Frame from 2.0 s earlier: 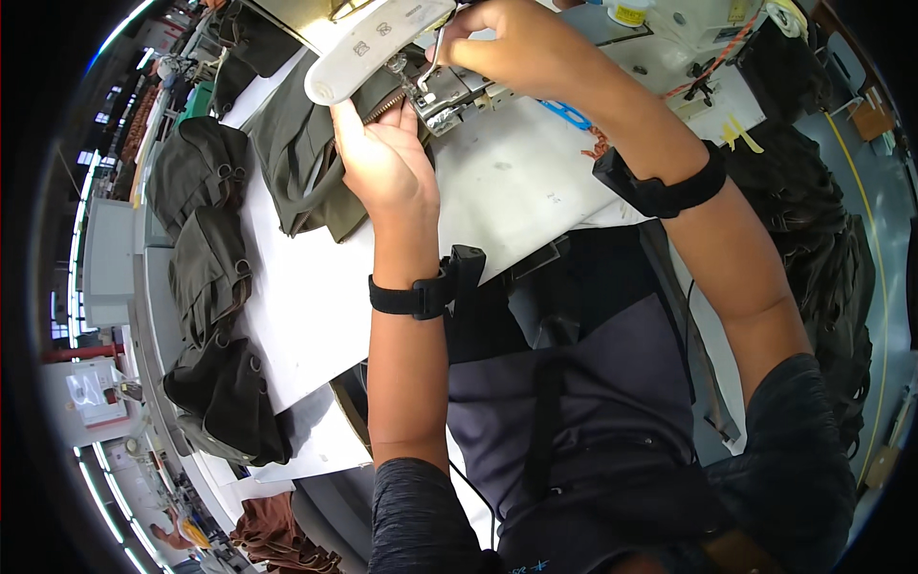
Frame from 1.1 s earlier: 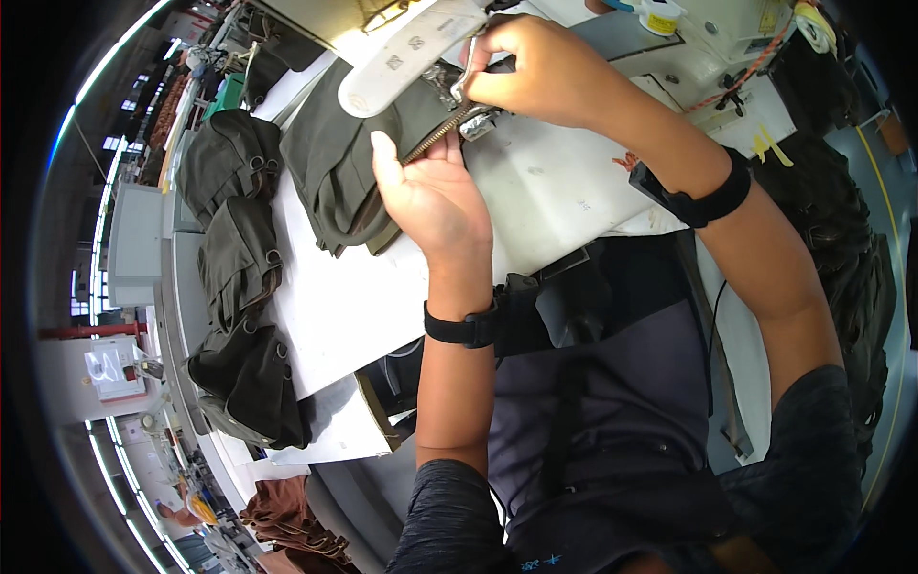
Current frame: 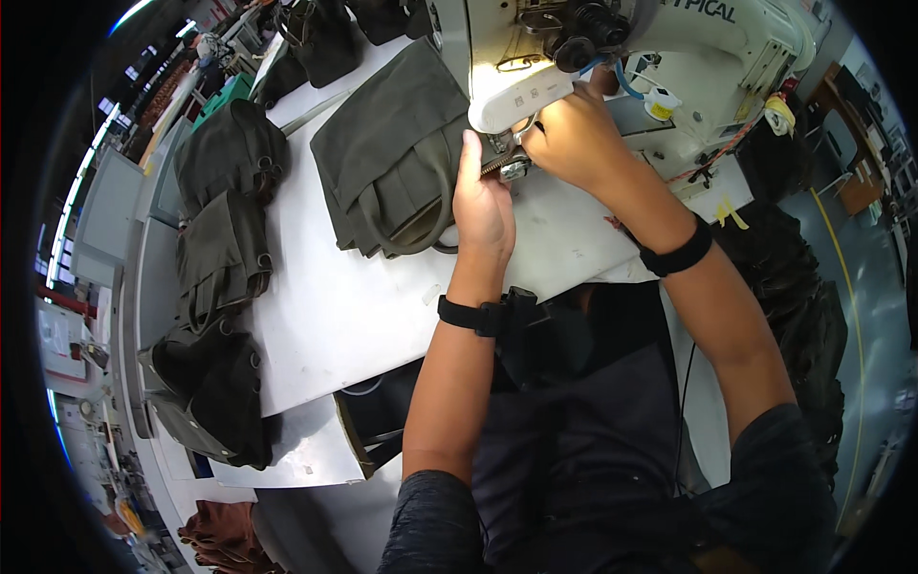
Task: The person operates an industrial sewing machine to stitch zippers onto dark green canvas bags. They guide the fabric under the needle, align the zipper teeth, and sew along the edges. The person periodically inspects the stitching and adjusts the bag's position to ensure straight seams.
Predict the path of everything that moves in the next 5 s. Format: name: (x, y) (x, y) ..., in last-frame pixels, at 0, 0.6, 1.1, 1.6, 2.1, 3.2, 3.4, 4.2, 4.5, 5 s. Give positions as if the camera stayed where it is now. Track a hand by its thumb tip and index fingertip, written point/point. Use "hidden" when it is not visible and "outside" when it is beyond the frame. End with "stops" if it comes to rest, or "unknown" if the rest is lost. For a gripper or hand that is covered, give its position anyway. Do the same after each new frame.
dark green canvas bag with zipper and handles: (399, 155) (394, 156) (392, 155) (395, 148) (402, 160) (422, 176) (424, 172) (429, 171) (433, 174) (415, 161)
left hand: (461, 132)/(492, 113) (457, 133)/(488, 114) (467, 139)/(500, 135) (472, 155)/(489, 162) (458, 155)/(480, 159) (476, 179)/(494, 198) (480, 176)/(495, 197) (432, 172)/(446, 157) (462, 240)/(465, 231) (502, 180)/(486, 185)

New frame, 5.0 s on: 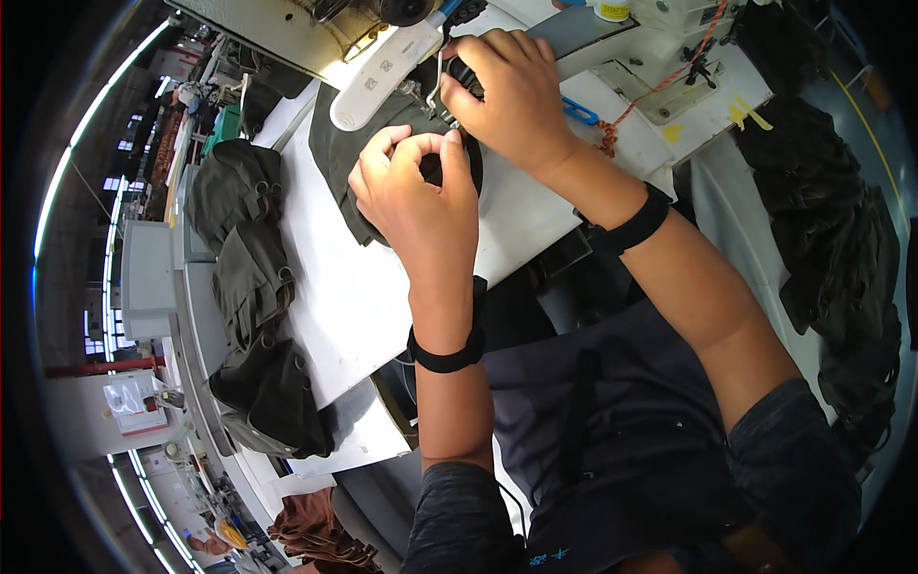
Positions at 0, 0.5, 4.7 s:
left hand: (452, 142)/(438, 152) (437, 142)/(422, 153) (434, 151)/(430, 124)

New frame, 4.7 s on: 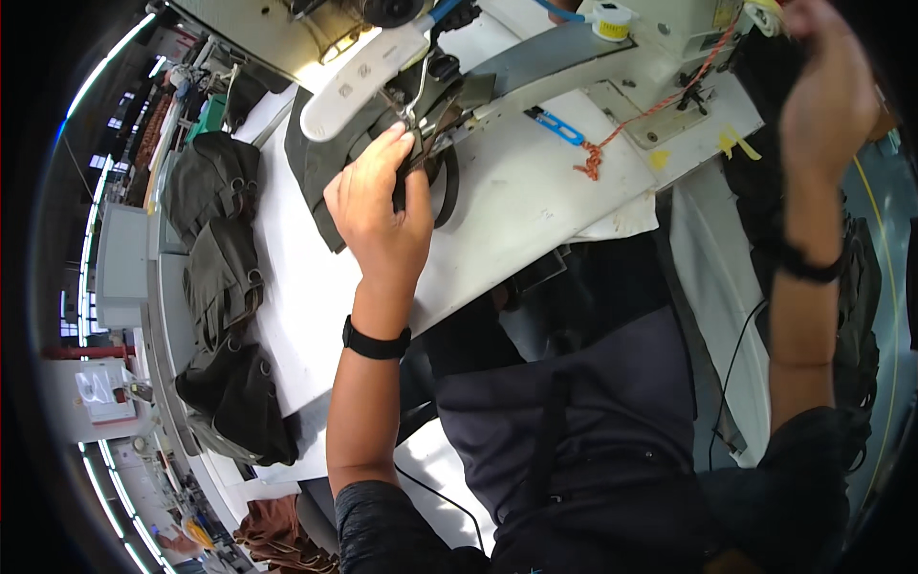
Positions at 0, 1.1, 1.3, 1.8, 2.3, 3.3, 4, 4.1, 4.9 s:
dark green canvas bag with zipper and handles: (341, 161) (345, 155) (343, 159) (329, 172) (322, 170) (318, 171) (316, 167) stops
left hand: (412, 165)/(410, 136) (390, 182)/(405, 146) (397, 185)/(409, 149) (401, 186)/(407, 150) (405, 185)/(409, 147) (412, 161)/(413, 146) (412, 160)/(412, 149) (411, 160)/(410, 149) (405, 150)/(407, 144)

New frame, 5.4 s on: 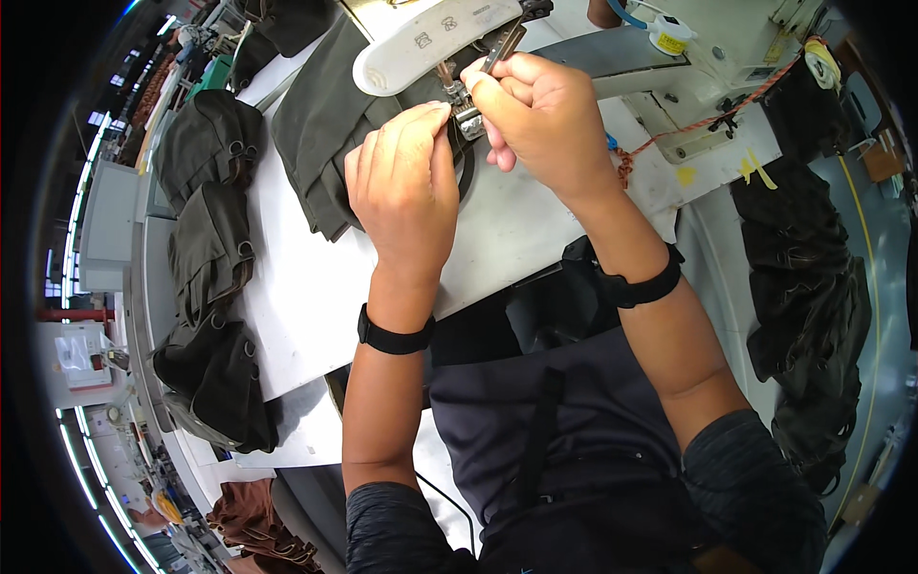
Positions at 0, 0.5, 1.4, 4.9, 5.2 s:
dark green canvas bag with zipper and handles: (333, 129) (379, 148) (433, 275) (444, 274) (448, 272)
left hand: (439, 129)/(445, 114) (398, 103)/(427, 72) (444, 135)/(446, 127) (427, 114)/(426, 101) (423, 120)/(419, 102)

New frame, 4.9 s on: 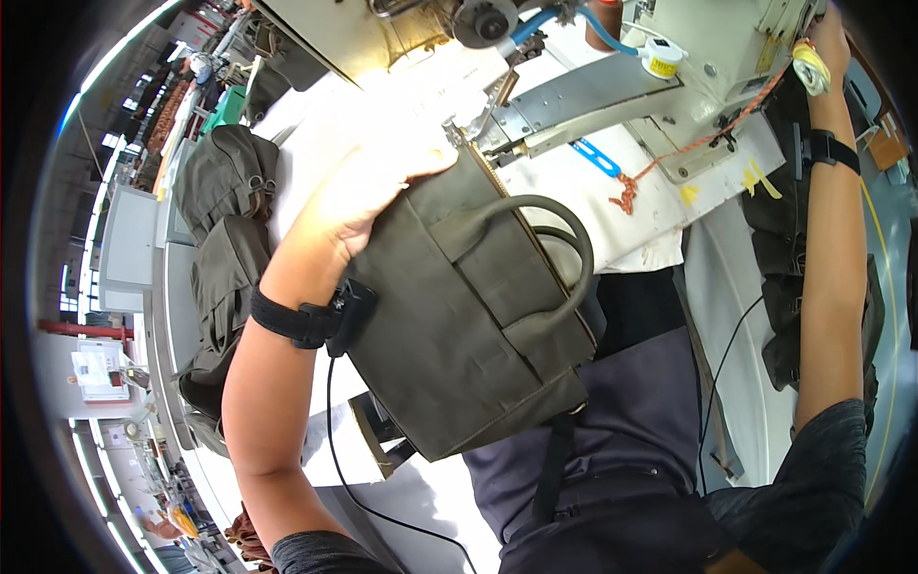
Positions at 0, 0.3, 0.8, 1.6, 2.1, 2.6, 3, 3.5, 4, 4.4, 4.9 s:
dark green canvas bag with zipper and handles: (459, 304) (462, 303) (458, 319) (454, 310) (470, 306) (463, 307) (448, 286) (458, 289) (456, 289) (461, 298) (456, 293)
left hand: (434, 154)/(434, 140) (432, 160)/(427, 142) (407, 167)/(408, 155) (429, 166)/(431, 169) (439, 167)/(437, 171) (443, 161)/(447, 169) (428, 137)/(432, 126) (425, 105)/(444, 72) (549, 381)/(551, 339) (520, 339)/(535, 341) (520, 340)/(534, 342)

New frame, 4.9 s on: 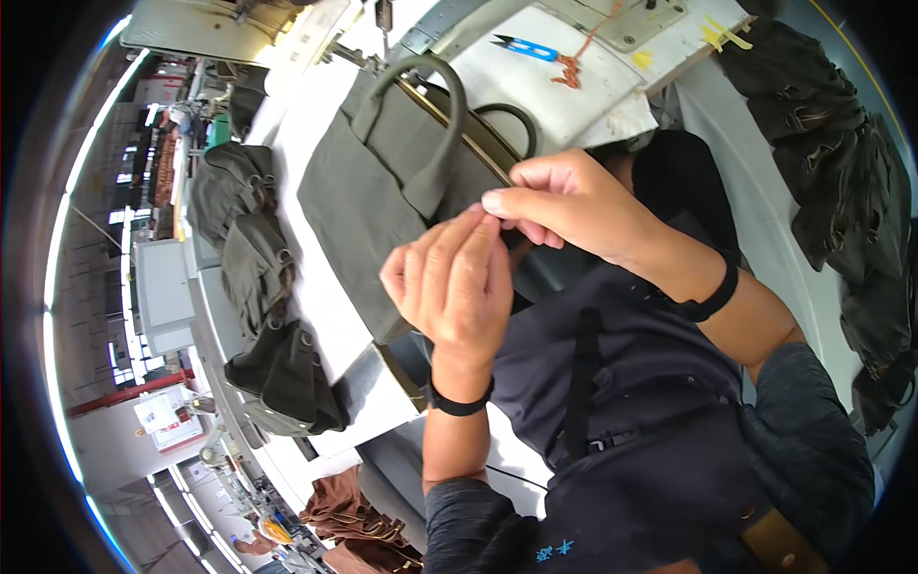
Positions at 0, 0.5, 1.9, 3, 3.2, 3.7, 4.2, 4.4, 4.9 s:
dark green canvas bag with zipper and handles: (402, 194) (396, 185) (386, 176) (362, 161) (360, 159) (356, 155) (338, 143) stops
left hand: (483, 227)/(488, 221) (486, 240)/(490, 220) (526, 237)/(432, 162) (477, 170)/(391, 113) (468, 163)/(388, 108) (464, 157)/(396, 104) (431, 130)/(381, 100) (415, 120)/(368, 97) (423, 128)/(388, 99)
right hand: (486, 196)/(514, 227) (488, 201)/(515, 236) (485, 210)/(524, 247) (443, 143)/(468, 179) (440, 140)/(464, 175) (434, 135)/(456, 166) (405, 102)/(425, 129) (395, 99)/(414, 124) (412, 62)/(419, 99)

